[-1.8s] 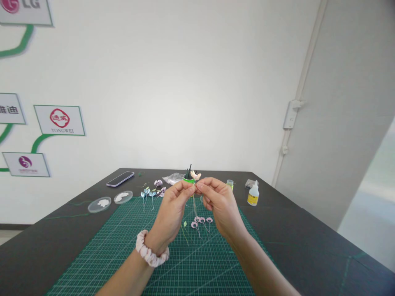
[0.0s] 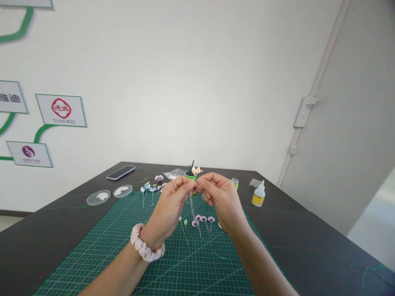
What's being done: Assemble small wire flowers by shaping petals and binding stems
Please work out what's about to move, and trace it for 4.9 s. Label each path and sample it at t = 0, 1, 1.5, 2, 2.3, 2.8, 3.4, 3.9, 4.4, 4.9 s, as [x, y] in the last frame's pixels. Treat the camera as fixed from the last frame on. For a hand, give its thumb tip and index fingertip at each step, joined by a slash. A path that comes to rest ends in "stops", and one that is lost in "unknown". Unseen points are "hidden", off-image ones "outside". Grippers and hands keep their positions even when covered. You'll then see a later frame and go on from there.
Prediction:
left hand: [197, 182]/[198, 190] [199, 182]/[200, 188] [200, 183]/[203, 190] [201, 183]/[204, 191] [202, 182]/[205, 193] [199, 183]/[206, 192] [200, 182]/[206, 193] [199, 181]/[206, 193] [199, 181]/[205, 192] [198, 180]/[202, 193]

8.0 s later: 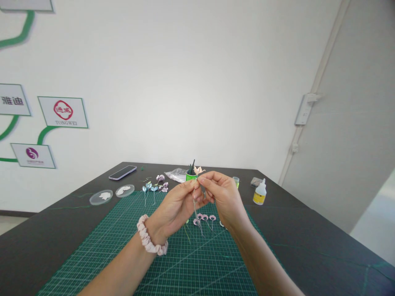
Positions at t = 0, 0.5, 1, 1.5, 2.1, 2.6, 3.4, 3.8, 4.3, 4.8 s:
left hand: [199, 180]/[195, 196] [200, 183]/[192, 196] [201, 184]/[196, 195] [201, 188]/[196, 197] [196, 177]/[201, 189] stops

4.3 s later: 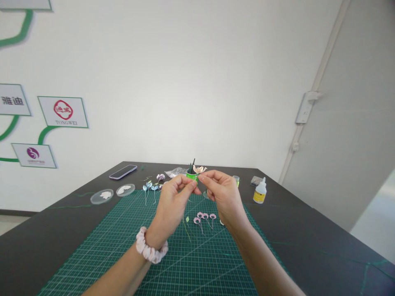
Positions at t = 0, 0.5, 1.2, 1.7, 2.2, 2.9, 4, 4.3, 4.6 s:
left hand: [197, 181]/[198, 190] [197, 181]/[199, 191] [200, 182]/[200, 191] [201, 182]/[200, 191] [199, 181]/[202, 191] [198, 180]/[202, 190] [200, 179]/[205, 195] stops

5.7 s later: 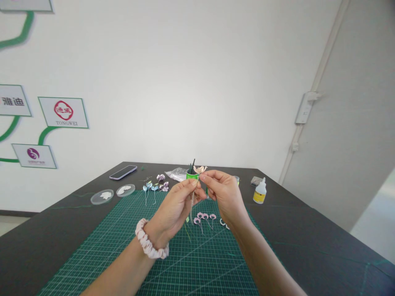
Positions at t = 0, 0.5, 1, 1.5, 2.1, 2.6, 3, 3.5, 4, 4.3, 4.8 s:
left hand: [202, 179]/[204, 194] [199, 180]/[200, 196] [201, 186]/[199, 199] [200, 186]/[194, 200] [199, 183]/[204, 196] [197, 183]/[198, 183] [194, 180]/[196, 187] stops
right hand: [199, 174]/[200, 180] [199, 176]/[199, 182] [200, 179]/[202, 186] [200, 179]/[201, 185] [201, 179]/[204, 189] [195, 176]/[196, 180] [194, 175]/[195, 180] [195, 175]/[195, 180] [195, 176]/[194, 180] [194, 176]/[194, 181] [194, 178]/[195, 183]

